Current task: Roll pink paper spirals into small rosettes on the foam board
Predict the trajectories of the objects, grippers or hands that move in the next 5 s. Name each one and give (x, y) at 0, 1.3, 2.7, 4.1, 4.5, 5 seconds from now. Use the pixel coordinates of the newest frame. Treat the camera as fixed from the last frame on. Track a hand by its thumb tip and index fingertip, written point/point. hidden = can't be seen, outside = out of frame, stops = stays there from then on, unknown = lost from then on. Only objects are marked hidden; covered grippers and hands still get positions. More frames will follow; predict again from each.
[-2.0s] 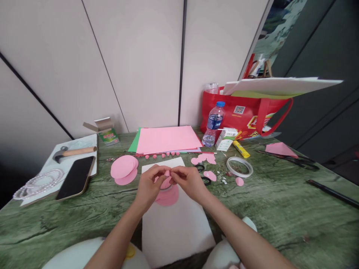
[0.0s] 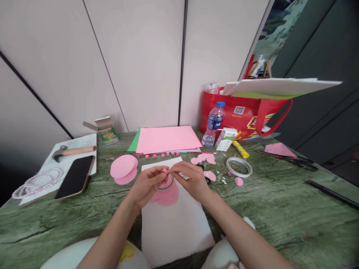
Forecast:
small pink paper rosette: (166, 171) (167, 174) (166, 173) (164, 174) (166, 172) (186, 153)
left hand: (167, 174)/(169, 169) (169, 177)/(171, 173) (165, 171)/(170, 172) (168, 175)/(166, 172) (169, 173)/(167, 170) (156, 176)/(156, 171)
right hand: (175, 172)/(169, 174) (172, 175)/(167, 174) (171, 175)/(167, 176) (167, 179)/(162, 173) (170, 175)/(166, 172) (188, 155)/(189, 153)

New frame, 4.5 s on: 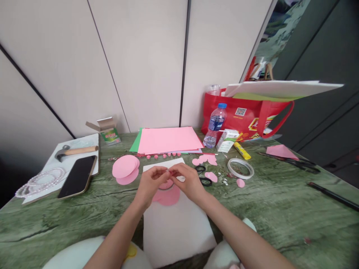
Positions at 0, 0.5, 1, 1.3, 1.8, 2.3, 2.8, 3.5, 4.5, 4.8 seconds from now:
small pink paper rosette: (168, 173) (187, 153) (184, 157) stops
thin tape roll: (165, 182) (164, 179) (164, 179) (163, 182) (167, 178) (183, 163) stops
pink paper spiral: (168, 195) (168, 195) (168, 195) (168, 195) (168, 195) (164, 189) (163, 189) (162, 188) (166, 182) (163, 184)
left hand: (171, 173)/(169, 171) (157, 177)/(158, 171) (155, 179)/(154, 172) (153, 178)/(153, 169) (158, 172)/(158, 173) (152, 182)/(155, 175) (152, 186)/(152, 178) (159, 179)/(154, 181) (163, 168)/(163, 170) (163, 169)/(162, 170)
right hand: (172, 176)/(168, 173) (189, 156)/(190, 154) (185, 157)/(187, 156) (185, 156)/(185, 154) (182, 180)/(175, 179) (193, 171)/(191, 170) (192, 172)/(190, 168) (167, 174)/(166, 171) (172, 170)/(171, 175) (172, 170)/(168, 176)

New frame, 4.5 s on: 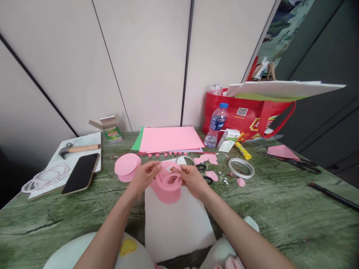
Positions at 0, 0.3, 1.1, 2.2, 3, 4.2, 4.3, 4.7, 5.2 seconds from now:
pink paper spiral: (168, 179) (165, 181) (167, 183) (167, 192) (170, 199) stops
left hand: (164, 166)/(164, 168) (164, 167)/(164, 168) (164, 168)/(163, 170) (168, 169)/(164, 173) stops

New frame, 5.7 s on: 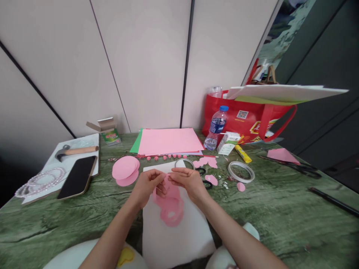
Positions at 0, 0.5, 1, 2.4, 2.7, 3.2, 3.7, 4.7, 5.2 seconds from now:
black-handled scissors: (203, 178) (203, 178) (203, 178) (203, 178) (203, 178) (198, 179) (198, 187) (210, 187) (210, 187)
left hand: (169, 174)/(166, 180) (169, 175)/(168, 182) (170, 177)/(170, 184) (172, 195)/(168, 202) (172, 193)/(168, 201) (167, 184)/(164, 192) (169, 186)/(166, 190) (172, 182)/(169, 183) (172, 182)/(168, 183)
right hand: (172, 175)/(172, 171) (173, 176)/(176, 170) (170, 183)/(175, 173) (163, 203)/(165, 183) (165, 202)/(167, 181) (200, 185)/(198, 176) (192, 178)/(187, 176) (171, 188)/(172, 180) (171, 185)/(171, 181)

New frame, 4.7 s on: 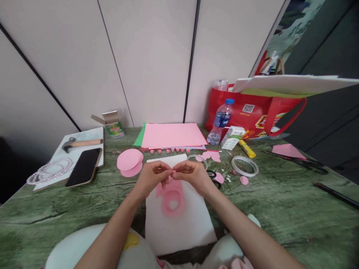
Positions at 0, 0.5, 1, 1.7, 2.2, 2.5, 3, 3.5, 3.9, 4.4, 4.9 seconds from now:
right hand: (175, 177)/(175, 170) (174, 175)/(174, 171) (174, 174)/(174, 171) (177, 168)/(179, 164) (176, 172)/(179, 171) (177, 173)/(180, 172) (180, 170)/(178, 168) (179, 170)/(180, 165) (176, 173)/(178, 171) stops

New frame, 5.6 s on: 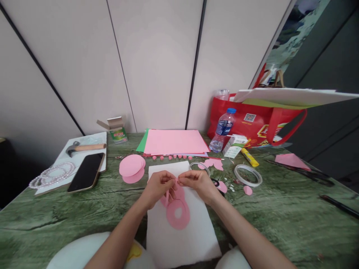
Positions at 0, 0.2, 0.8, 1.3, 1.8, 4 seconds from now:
left hand: (179, 181)/(177, 183) (179, 179)/(177, 182) (180, 181)/(178, 185) (181, 183)/(180, 189) (183, 187)/(179, 197) (178, 180)/(174, 188)
right hand: (181, 180)/(179, 178) (181, 181)/(179, 178) (179, 182)/(181, 179) (177, 189)/(183, 182) (176, 200)/(184, 182) unknown

